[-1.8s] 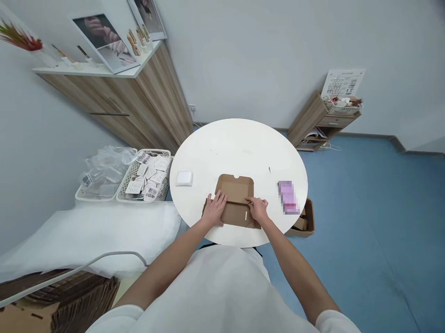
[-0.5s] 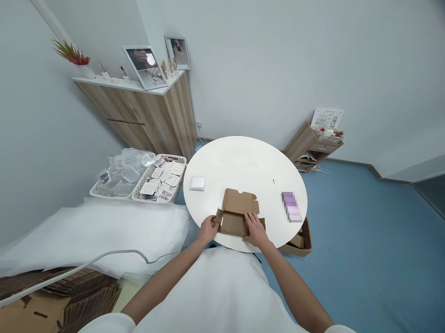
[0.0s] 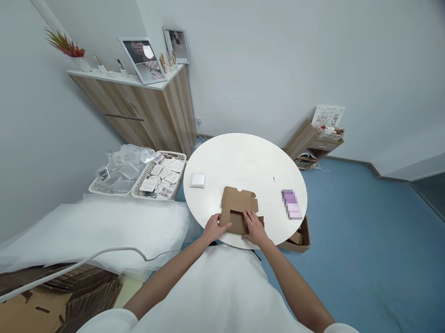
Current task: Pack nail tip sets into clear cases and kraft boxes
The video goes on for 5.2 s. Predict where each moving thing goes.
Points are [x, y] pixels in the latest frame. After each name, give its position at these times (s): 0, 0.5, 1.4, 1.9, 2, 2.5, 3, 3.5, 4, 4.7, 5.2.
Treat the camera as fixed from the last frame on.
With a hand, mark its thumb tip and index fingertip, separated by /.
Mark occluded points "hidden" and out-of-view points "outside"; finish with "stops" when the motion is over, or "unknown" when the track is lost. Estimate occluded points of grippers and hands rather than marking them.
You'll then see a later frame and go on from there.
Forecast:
kraft cardboard mailer box: [237, 213] [237, 213] [238, 212] [235, 214] [237, 213] [243, 210] [252, 208] [256, 209] [255, 209] [258, 209] [257, 202]
left hand: [229, 223]/[223, 216] [223, 219]/[222, 220] [222, 216]/[220, 217] [219, 220]/[219, 217] [222, 220]/[220, 217] [235, 236]/[233, 204] [246, 232]/[240, 205] [257, 235]/[245, 206] [247, 225]/[237, 212] [248, 226]/[244, 220] [246, 220]/[242, 214]
right hand: [244, 238]/[244, 213] [244, 241]/[243, 214] [245, 243]/[243, 214] [245, 243]/[241, 215] [246, 241]/[242, 214] [253, 236]/[248, 210] [274, 219]/[279, 211] [271, 222]/[270, 213] [272, 219]/[272, 215] [273, 220]/[273, 215] [278, 219]/[272, 213]

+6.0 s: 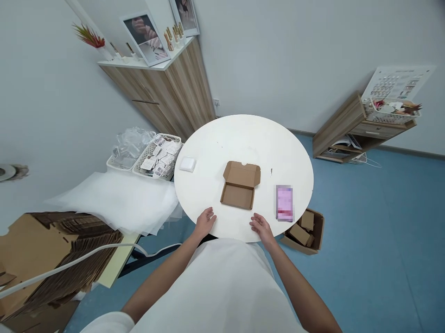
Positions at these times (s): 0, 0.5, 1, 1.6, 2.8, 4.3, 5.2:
kraft cardboard mailer box: [240, 187] [240, 187] [240, 187] [240, 187] [240, 187] [240, 184] [236, 197]
white foam-wrapped case: [188, 164] [188, 164] [188, 164] [189, 168] [237, 195] [234, 198] [234, 198]
left hand: [215, 216]/[213, 207] [191, 199]/[191, 196] [180, 173]/[176, 167] [183, 172]/[186, 168] [231, 204]/[233, 193] [218, 168]/[223, 172] [219, 186]/[224, 186]
right hand: [255, 220]/[254, 214] [216, 219]/[216, 215] [190, 179]/[196, 176] [191, 171]/[195, 169] [245, 202]/[244, 198] [261, 175]/[254, 177] [259, 210]/[253, 192]

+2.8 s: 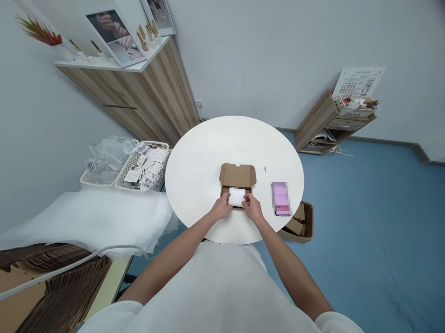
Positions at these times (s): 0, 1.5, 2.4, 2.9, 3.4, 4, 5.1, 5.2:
kraft cardboard mailer box: [237, 187] [237, 186] [235, 199] [234, 203] [235, 203] [236, 203] [233, 200] [233, 200]
left hand: [231, 207]/[232, 196] [214, 172]/[219, 175] [217, 190]/[221, 190] [220, 204]/[216, 199] [220, 210]/[219, 204] [224, 209]/[221, 195] [221, 203]/[220, 193] [222, 204]/[220, 193]
right hand: [245, 203]/[243, 199] [257, 175]/[250, 177] [260, 209]/[252, 192] [253, 207]/[254, 201] [251, 215]/[252, 206] [254, 209]/[252, 201] [251, 203]/[249, 195] [251, 203]/[250, 195]

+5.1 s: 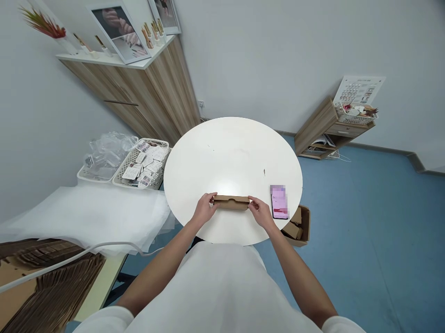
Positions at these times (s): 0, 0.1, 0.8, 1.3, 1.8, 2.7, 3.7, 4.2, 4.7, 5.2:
kraft cardboard mailer box: [232, 202] [231, 202] [231, 202] [229, 212] [237, 210] [240, 210] [307, 224] stops
left hand: [219, 205]/[218, 195] [221, 205]/[218, 194] [216, 203]/[216, 195] [216, 218]/[211, 211] [212, 219]/[212, 210] [230, 218]/[229, 206] [310, 238]/[307, 230] [239, 226]/[237, 218] [134, 258]/[137, 247] [111, 222]/[114, 216]
right hand: [250, 205]/[248, 197] [249, 206]/[248, 197] [248, 208]/[247, 200] [242, 226]/[242, 217] [240, 224]/[244, 216] [256, 234]/[261, 222] [332, 256]/[330, 249] [274, 223]/[270, 217] [177, 246]/[178, 237] [143, 200]/[143, 197]

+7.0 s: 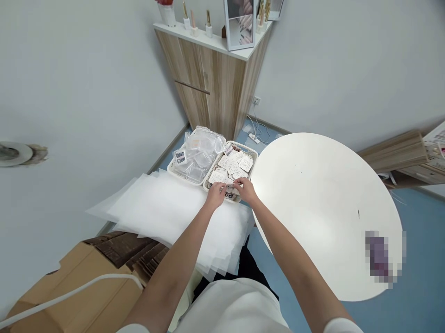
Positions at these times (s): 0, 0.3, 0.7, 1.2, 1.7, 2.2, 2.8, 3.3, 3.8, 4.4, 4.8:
card of purple nail tips: [230, 186] [244, 193] [299, 227] [349, 261] [340, 253] [299, 221] [265, 205] [266, 202] [264, 193] stops
left hand: [225, 189]/[228, 186] [239, 193]/[241, 193] [298, 231]/[296, 226] [353, 268]/[342, 248] [342, 266]/[338, 242] [299, 231]/[297, 210] [262, 211]/[263, 197] [263, 215]/[260, 197] [261, 205]/[257, 188] [261, 208]/[257, 190] [265, 212]/[261, 201]
right hand: [235, 185]/[234, 185] [251, 185]/[248, 185] [318, 228]/[309, 219] [365, 284]/[361, 257] [354, 272]/[351, 248] [309, 236]/[309, 216] [272, 214]/[272, 199] [273, 217]/[276, 202] [268, 208]/[272, 195] [271, 213]/[273, 199] [291, 235]/[286, 225]

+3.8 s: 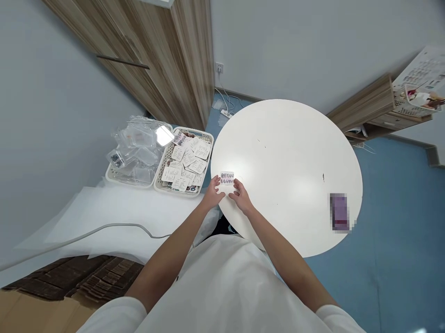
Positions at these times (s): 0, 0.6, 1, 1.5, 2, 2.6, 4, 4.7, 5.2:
clear plastic case: hidden hidden hidden hidden hidden [143, 175] [252, 211] [329, 253] [321, 244]
left hand: [224, 193]/[219, 176] [225, 195]/[219, 178] [228, 199]/[223, 188] [193, 231]/[190, 222] [139, 192]/[139, 185] [132, 181]/[135, 171] [244, 218]/[241, 209] [331, 249]/[322, 229] [317, 247]/[307, 233]
right hand: [230, 195]/[235, 179] [233, 199]/[236, 184] [253, 218]/[250, 208] [237, 224]/[232, 217] [164, 191]/[162, 187] [153, 175]/[149, 168] [265, 211]/[262, 200] [344, 256]/[336, 247] [336, 259]/[330, 253]

